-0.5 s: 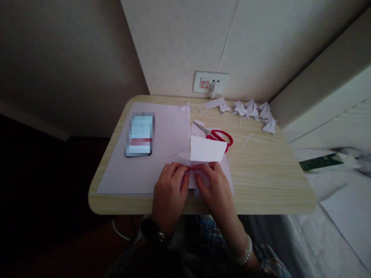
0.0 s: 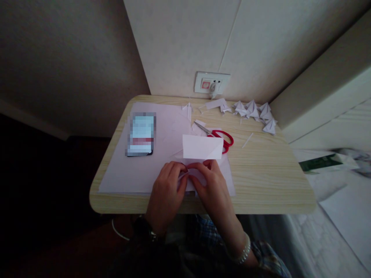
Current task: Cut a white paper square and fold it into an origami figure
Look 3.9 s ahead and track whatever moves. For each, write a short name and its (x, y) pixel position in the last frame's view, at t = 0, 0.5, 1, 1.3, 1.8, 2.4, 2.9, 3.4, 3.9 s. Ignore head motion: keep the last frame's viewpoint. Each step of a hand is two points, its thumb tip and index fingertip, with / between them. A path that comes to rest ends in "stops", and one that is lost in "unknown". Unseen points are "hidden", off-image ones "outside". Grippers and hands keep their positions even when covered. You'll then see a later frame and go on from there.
white paper square: (198, 160) (194, 162) (194, 161) (192, 160) (194, 161) (199, 160) (194, 162) (185, 158) (195, 166)
left hand: (182, 174)/(187, 174) (181, 173)/(189, 170) (182, 173)/(188, 170) (182, 173)/(188, 172) (183, 174)/(188, 168) (184, 175)/(187, 165) (180, 171)/(184, 171) (179, 171)/(182, 174) (185, 174)/(192, 170)
right hand: (194, 176)/(186, 168) (197, 176)/(189, 165) (200, 175)/(195, 162) (200, 172)/(199, 160) (200, 173)/(196, 164) (203, 172)/(200, 165) (199, 174)/(196, 168) (203, 174)/(204, 152) (201, 174)/(204, 162)

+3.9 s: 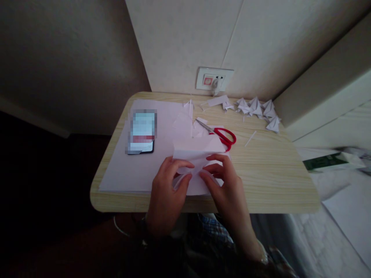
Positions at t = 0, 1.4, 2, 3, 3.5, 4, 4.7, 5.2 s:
white paper square: (197, 164) (198, 96) (185, 99) (189, 97) (189, 98) (190, 92) (190, 94) (194, 99)
left hand: (187, 173)/(194, 169) (195, 109)/(174, 83) (183, 104)/(164, 92) (185, 105)/(169, 89) (191, 109)/(171, 89) (186, 103)/(158, 85) (187, 100)/(181, 95) (190, 108)/(181, 101)
right hand: (203, 172)/(206, 160) (209, 109)/(207, 101) (195, 108)/(194, 108) (202, 107)/(202, 111) (202, 107)/(203, 111) (197, 108)/(198, 110) (192, 109)/(196, 116) (195, 109)/(195, 110)

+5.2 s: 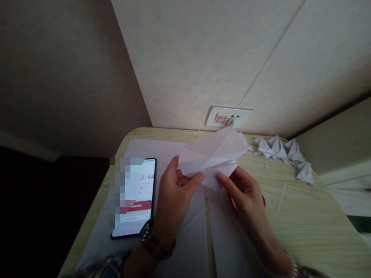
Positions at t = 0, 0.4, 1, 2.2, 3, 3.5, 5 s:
white paper square: (213, 157) (220, 157) (226, 156) (222, 155) (219, 157) (218, 157) (212, 161)
left hand: (207, 171)/(194, 156) (218, 181)/(201, 161) (217, 180)/(210, 174) (212, 175)/(210, 176) (211, 172)/(208, 167) (212, 173)/(210, 168) (209, 168)/(205, 165)
right hand: (215, 173)/(214, 171) (220, 169)/(217, 166) (222, 170)/(221, 177) (223, 168)/(223, 183) (219, 170)/(223, 186) (219, 169)/(222, 184) (211, 175)/(216, 192)

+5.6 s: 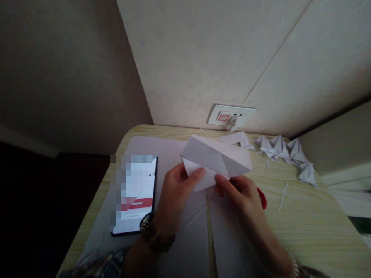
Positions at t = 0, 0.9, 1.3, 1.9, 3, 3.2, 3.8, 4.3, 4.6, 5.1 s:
white paper square: (214, 161) (220, 157) (219, 173) (216, 178) (208, 177) (210, 177) (212, 183) stops
left hand: (208, 166)/(206, 164) (205, 163)/(204, 167) (203, 173)/(206, 169) (204, 176)/(209, 173) (194, 167)/(190, 148) (194, 167)/(200, 158) (202, 178)/(207, 167) (204, 182)/(209, 169) stops

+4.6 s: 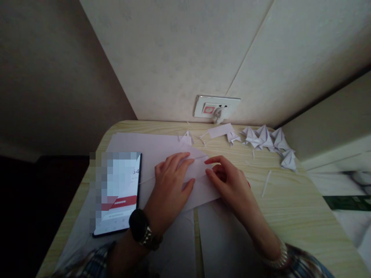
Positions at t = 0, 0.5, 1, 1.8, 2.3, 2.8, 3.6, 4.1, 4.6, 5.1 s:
white paper square: (197, 178) (196, 178) (194, 175) (198, 170) (198, 167) (197, 162) (200, 156) (201, 155) (196, 153) (198, 167)
left hand: (189, 175)/(195, 161) (189, 176)/(195, 162) (173, 174)/(193, 161) (183, 173)/(195, 175) (185, 167)/(187, 164) (184, 159)/(175, 148) (189, 160)/(172, 151) (191, 162)/(193, 160) (191, 160)/(190, 161) (192, 161)/(191, 164)
right hand: (206, 171)/(204, 166) (204, 177)/(198, 163) (208, 172)/(205, 169) (209, 172)/(204, 167) (206, 173)/(201, 163) (205, 173)/(201, 163) (214, 181)/(227, 143) (207, 169)/(221, 148) (201, 170)/(218, 147) (202, 173)/(205, 166)

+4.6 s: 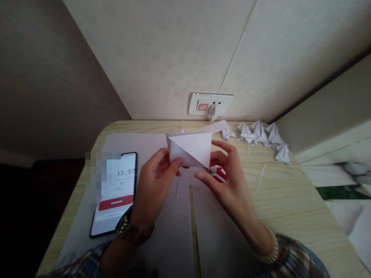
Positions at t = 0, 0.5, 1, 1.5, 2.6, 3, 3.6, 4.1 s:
white paper square: (190, 150) (192, 164) (191, 172) (192, 173) (190, 173) (191, 174) (195, 181) (197, 181)
left hand: (185, 158)/(184, 158) (185, 158)/(185, 161) (189, 162)/(186, 167) (200, 173)/(188, 160) (192, 172)/(185, 170) (195, 174)/(186, 173) (197, 174)/(190, 181) (198, 176)/(196, 181)
right hand: (194, 166)/(212, 144) (196, 170)/(199, 163) (197, 167)/(200, 166) (203, 163)/(207, 159) (204, 164)/(207, 166) (203, 163)/(206, 167) (201, 165)/(202, 168) (201, 166)/(206, 171)

